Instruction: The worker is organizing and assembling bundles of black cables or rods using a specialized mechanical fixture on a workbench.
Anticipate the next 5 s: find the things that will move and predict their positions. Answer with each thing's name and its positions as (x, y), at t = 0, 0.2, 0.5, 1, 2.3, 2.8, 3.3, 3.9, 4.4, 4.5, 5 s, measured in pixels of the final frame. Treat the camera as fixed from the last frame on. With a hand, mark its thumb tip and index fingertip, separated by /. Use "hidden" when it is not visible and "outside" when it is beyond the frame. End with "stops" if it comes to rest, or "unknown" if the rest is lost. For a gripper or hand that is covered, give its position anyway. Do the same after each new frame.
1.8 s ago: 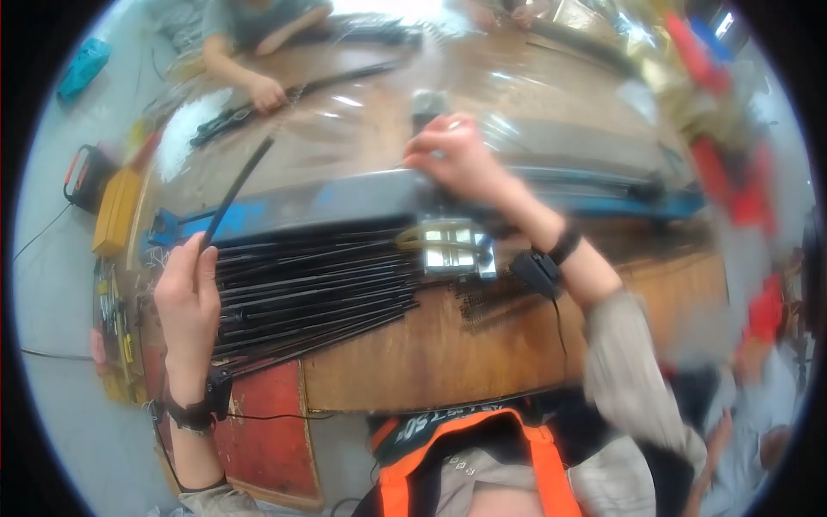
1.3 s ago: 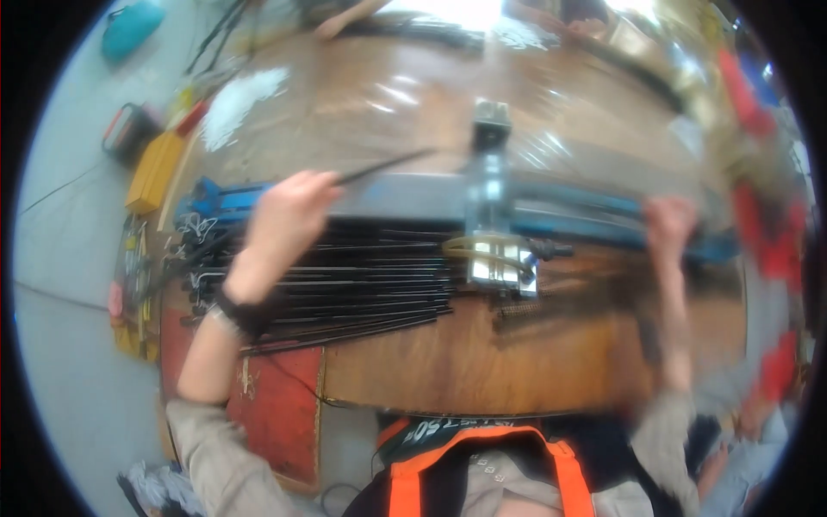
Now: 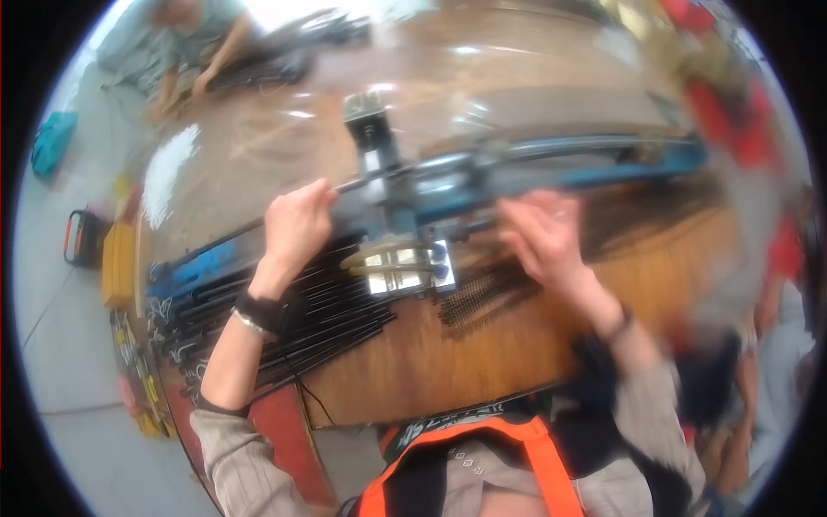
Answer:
black umbrella shaft: (278, 217) (274, 209) (277, 204) (247, 188) stops
black umbrella shaft: hidden hidden hidden hidden (334, 381) (424, 195) (360, 228) (304, 280) (185, 275) (157, 273) (177, 313)
long coil spring: hidden hidden hidden (553, 276) (569, 273) (618, 208) (585, 208) (516, 234) (542, 179) (504, 176) (327, 136)
left hand: (332, 190)/(324, 198) (325, 191)/(320, 197) (319, 192)/(314, 195) (288, 180)/(286, 177) (422, 357)/(419, 352) (437, 208)/(490, 175) (407, 214)/(438, 188) (354, 276)/(375, 241) (209, 269)/(206, 245) (167, 272)/(161, 248) (180, 311)/(173, 288)
right hand: (513, 229)/(506, 204) (484, 235)/(480, 214) (473, 240)/(479, 220) (482, 337)/(478, 333) (471, 332)/(462, 315) (586, 204)/(598, 183) (559, 213)/(567, 191) (496, 227)/(498, 200) (532, 194)/(529, 178) (505, 185)/(503, 171) (349, 175)/(348, 166)

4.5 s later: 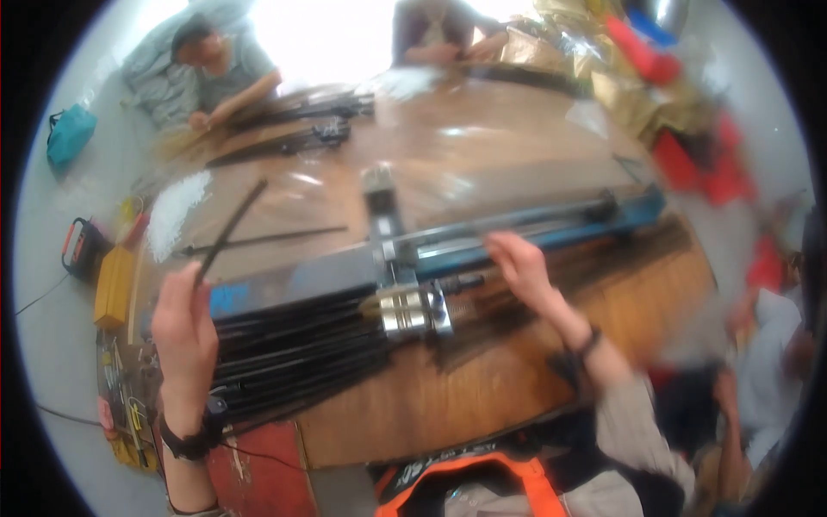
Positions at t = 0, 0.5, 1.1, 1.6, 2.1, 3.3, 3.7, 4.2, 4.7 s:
black umbrella shaft: (194, 284) (201, 327) (246, 298) (268, 267) (271, 265) (276, 273) (275, 271) (278, 268) (266, 222)
long coil spring: (488, 239) (348, 199) hidden hidden hidden hidden hidden hidden hidden
fixture's sliding push-rod handle: (603, 204) (603, 204) (578, 200) (588, 209) (583, 205) (604, 205) stops
left hand: (204, 286)/(203, 263) (200, 329)/(197, 307) (274, 285)/(280, 270) (363, 248)/(354, 247) (368, 247)/(356, 246) (355, 249)/(347, 254) (356, 247)/(349, 252) (353, 250)/(347, 254) (313, 221)/(311, 220)
right hand: (489, 247)/(487, 235) (364, 233)/(363, 227) (554, 203)/(550, 204) (576, 203)/(576, 202) (570, 215)/(567, 202) (503, 282)/(497, 268) (498, 292)/(493, 282) (476, 291)/(473, 274) (461, 357)/(457, 339)

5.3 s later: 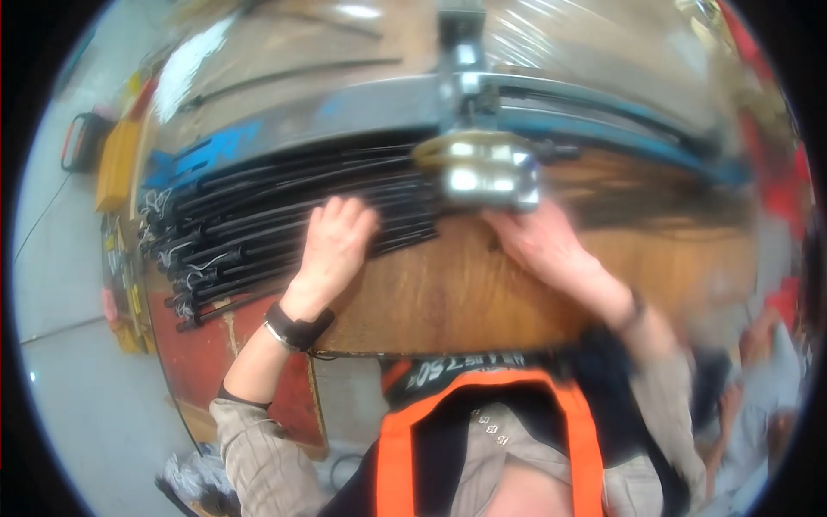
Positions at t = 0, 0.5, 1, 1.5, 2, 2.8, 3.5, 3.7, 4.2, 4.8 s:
black umbrella shaft: (301, 36) (309, 18) stops
black umbrella shaft: (308, 265) (347, 250) (378, 269) (458, 138) (532, 86) (305, 108) (189, 177) (202, 159) (256, 137) (269, 102)
long coil spring: (594, 217) (606, 229) (606, 251) (643, 188) (659, 166) (634, 140) (404, 13) (377, 14) hidden hidden
fixture's sliding push-rod handle: (698, 145) (698, 145) (698, 145) (698, 145) (698, 145) (698, 145) (698, 145) (698, 145) (690, 129) (687, 134)
left hand: (369, 228)/(370, 220) (356, 259)/(378, 242) (385, 277)/(418, 246) (455, 168)/(496, 148) (539, 121)/(570, 111) (326, 104)/(348, 75) (196, 177)/(196, 168) (211, 157)/(210, 146) (336, 107)/(329, 104) (367, 86)/(358, 80)
right hand: (505, 228)/(499, 217) (503, 241)/(498, 218) (522, 263)/(525, 231) (603, 198)/(626, 166) (648, 153)/(663, 138) (624, 148)/(635, 130) (422, 57)/(424, 53) (413, 75)/(422, 73) (678, 121)/(677, 123) (675, 126)/(675, 125)

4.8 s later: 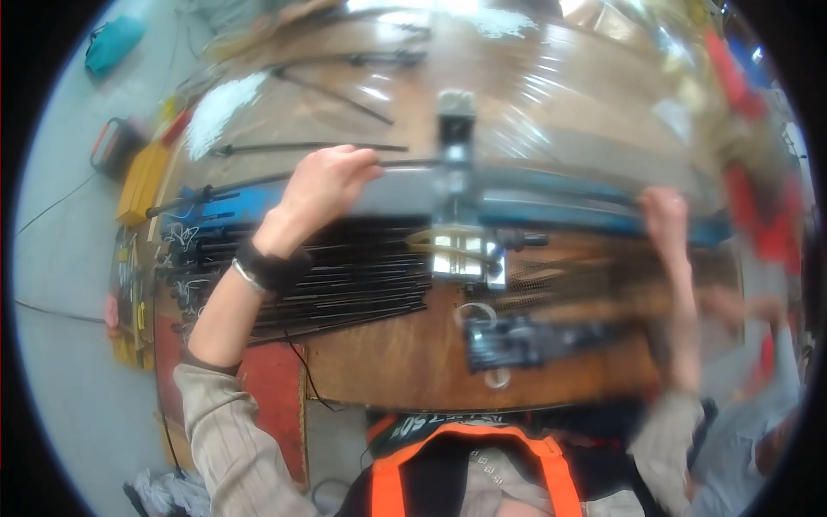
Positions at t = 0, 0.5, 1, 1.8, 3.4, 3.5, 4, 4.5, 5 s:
black umbrella shaft: (297, 174) (289, 216) (295, 192) (315, 173) hidden hidden hidden hidden hidden
black umbrella shaft: hidden hidden hidden hidden (447, 387) (439, 379) (447, 379) (164, 189) (216, 251)
long coil spring: hidden hidden hidden hidden hidden hidden (586, 379) (620, 311) (398, 66)
fixture's sliding push-rod handle: (663, 204) (667, 203) (663, 203) (670, 208) (682, 217) stops
left hand: (377, 173)/(371, 167) (374, 201)/(369, 197) (383, 180)/(377, 179) (421, 173)/(414, 171) (395, 270)/(401, 266) (443, 370)/(453, 366) (457, 386)/(477, 371) (187, 190)/(191, 155) (213, 259)/(212, 234)
right hand: (649, 199)/(649, 198) (652, 197)/(653, 197) (648, 196)/(651, 196) (655, 204)/(656, 198) (537, 392)/(537, 380) (531, 387)/(528, 374) (545, 378)/(555, 362) (612, 319)/(619, 309) (488, 125)/(483, 123)

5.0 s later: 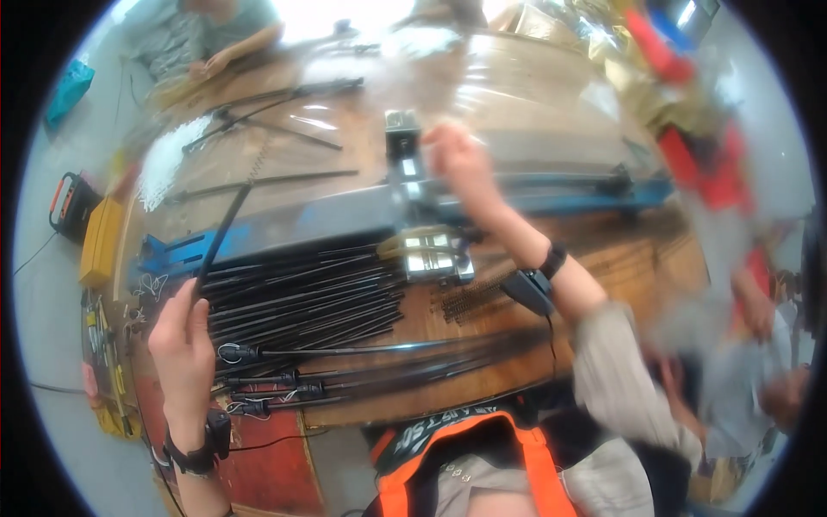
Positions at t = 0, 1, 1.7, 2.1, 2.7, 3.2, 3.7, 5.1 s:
black umbrella shaft: (194, 295) (226, 302) (214, 327) (191, 289) (192, 282) (251, 239) (263, 215) (308, 196)
long coil spring: (342, 97) (391, 151) (391, 158) (427, 138) (311, 112) hidden hidden hidden
fixture's sliding push-rod handle: (618, 184) (618, 184) (618, 184) (618, 184) (618, 184) (589, 175) (592, 182) (615, 182)
left hand: (195, 300)/(191, 276) (231, 300)/(233, 273) (213, 330)/(215, 294) (195, 283)/(191, 258) (203, 276)/(199, 256) (274, 238)/(283, 220) (372, 194)/(363, 198) (356, 185)/(354, 187)
right hand: (429, 139)/(423, 138) (395, 143)/(396, 128) (382, 167)/(384, 157) (407, 153)/(406, 151) (369, 170)/(364, 171) (574, 176)/(572, 176) (580, 177)/(580, 175) (493, 241)/(485, 227)

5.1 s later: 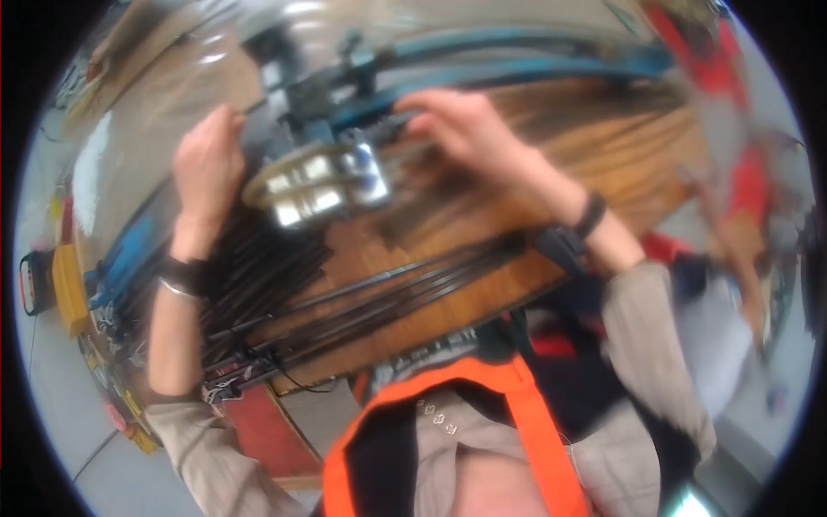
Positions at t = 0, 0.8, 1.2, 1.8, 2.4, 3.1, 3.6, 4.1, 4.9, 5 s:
black umbrella shaft: hidden (335, 332) (135, 257) (107, 300) (111, 289) (151, 208) (159, 199) (171, 195) hidden hidden
black umbrella shaft: hidden hidden (356, 319) (356, 319) (356, 319) (356, 319) (356, 319) (356, 319) (332, 316) (330, 319)
long coil spring: hidden (531, 192) (533, 99) (257, 51) hidden hidden hidden hidden hidden hidden
fixture's sliding push-rod handle: (355, 62) (355, 62) (355, 62) (355, 62) (355, 62) (561, 41) (599, 50) stops
left hand: (234, 123)/(233, 127) (412, 293)/(421, 262) (159, 267)/(153, 237) (109, 303)/(95, 278) (122, 275)/(113, 258) (255, 123)/(247, 133) (248, 124)/(243, 135) (246, 132)/(242, 143) (418, 289)/(423, 259) (415, 282)/(421, 245)
right hand: (427, 135)/(411, 120) (520, 213)/(516, 202) (539, 121)/(535, 108) (237, 81)/(236, 75) (414, 43)/(409, 46) (542, 38)/(545, 38) (492, 97)/(481, 77) (432, 145)/(417, 130) (490, 230)/(480, 225) (510, 202)/(503, 196)

